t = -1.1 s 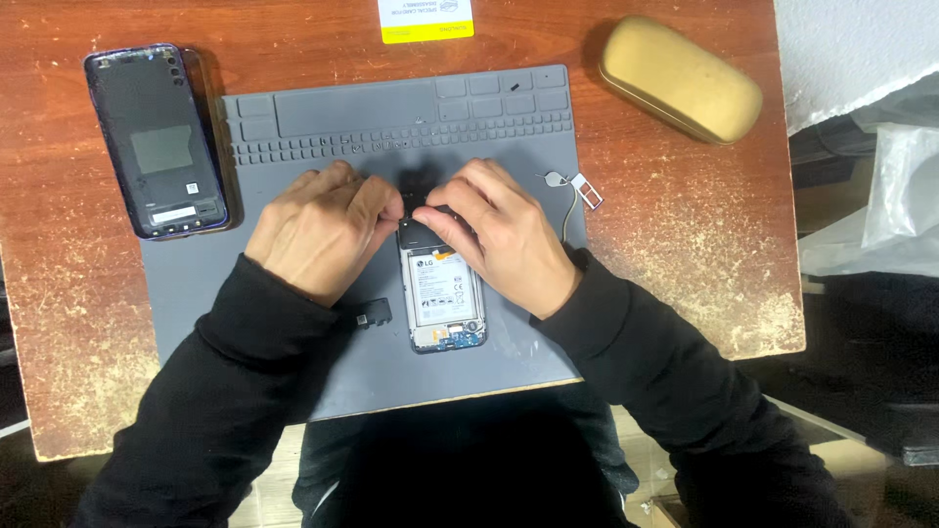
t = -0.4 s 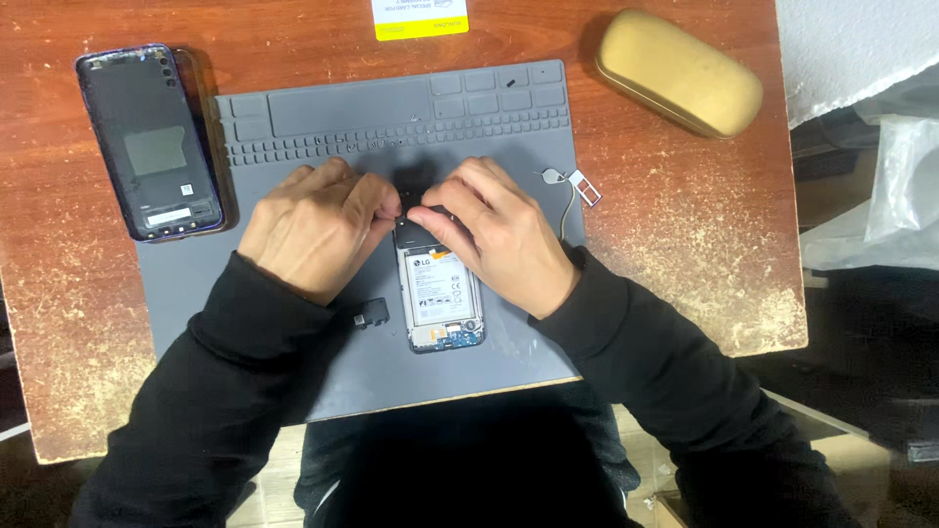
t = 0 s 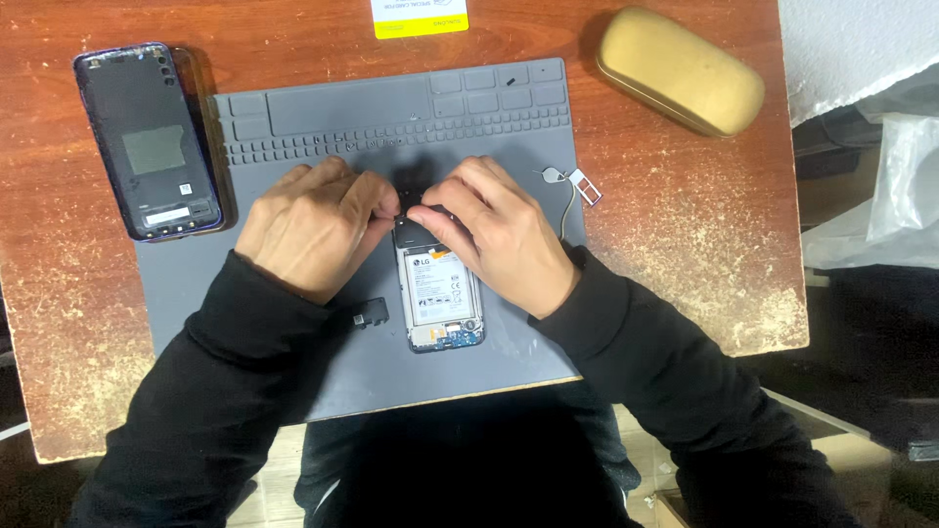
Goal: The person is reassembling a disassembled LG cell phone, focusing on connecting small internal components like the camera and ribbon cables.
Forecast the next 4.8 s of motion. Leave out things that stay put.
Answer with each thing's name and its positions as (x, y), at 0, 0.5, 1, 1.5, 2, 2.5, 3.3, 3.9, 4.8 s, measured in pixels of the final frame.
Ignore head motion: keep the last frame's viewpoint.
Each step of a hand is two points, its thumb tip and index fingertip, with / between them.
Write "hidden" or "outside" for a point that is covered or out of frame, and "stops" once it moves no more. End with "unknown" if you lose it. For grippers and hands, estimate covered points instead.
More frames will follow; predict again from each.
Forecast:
tiny silver screw: (401, 221) (399, 220) (399, 221) (393, 219) (385, 216) (384, 211) (377, 214) hidden hidden
left hand: (381, 216)/(373, 214) (381, 218)/(374, 209) (381, 222)/(369, 210) (393, 238)/(376, 196) (401, 250)/(383, 200) (404, 249)/(389, 201) (406, 251)/(392, 202) (405, 251)/(392, 200) (397, 223)/(393, 207)
right hand: (413, 208)/(425, 208) (412, 208)/(427, 208) (412, 208)/(427, 208) (424, 197)/(418, 193) (396, 213)/(391, 212) (392, 207)/(392, 206) (386, 210)/(387, 211) (368, 219)/(389, 218) (368, 226)/(386, 213)

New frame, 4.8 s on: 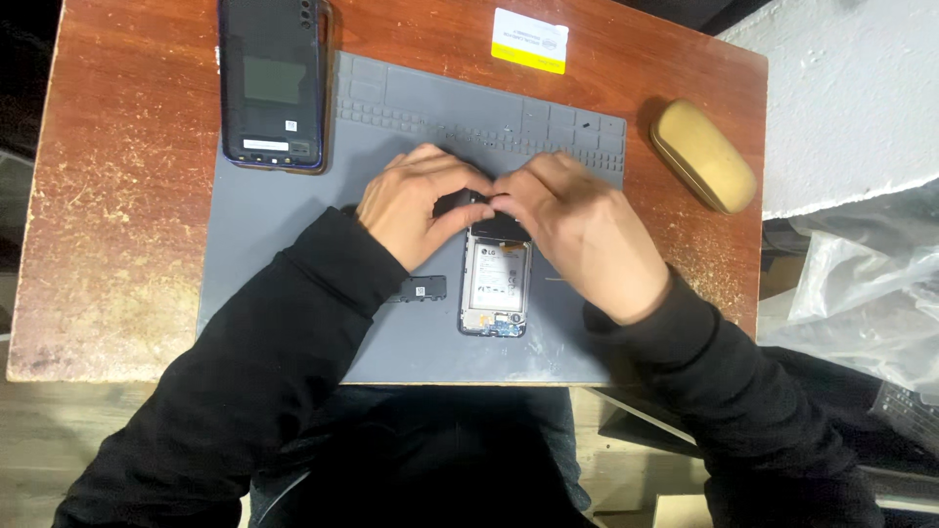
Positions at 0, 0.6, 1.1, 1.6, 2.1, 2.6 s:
left hand: (492, 213)/(490, 198) (495, 210)/(489, 199) (495, 214)/(490, 200) (497, 217)/(490, 198) (493, 210)/(486, 200) (480, 194)/(477, 163)

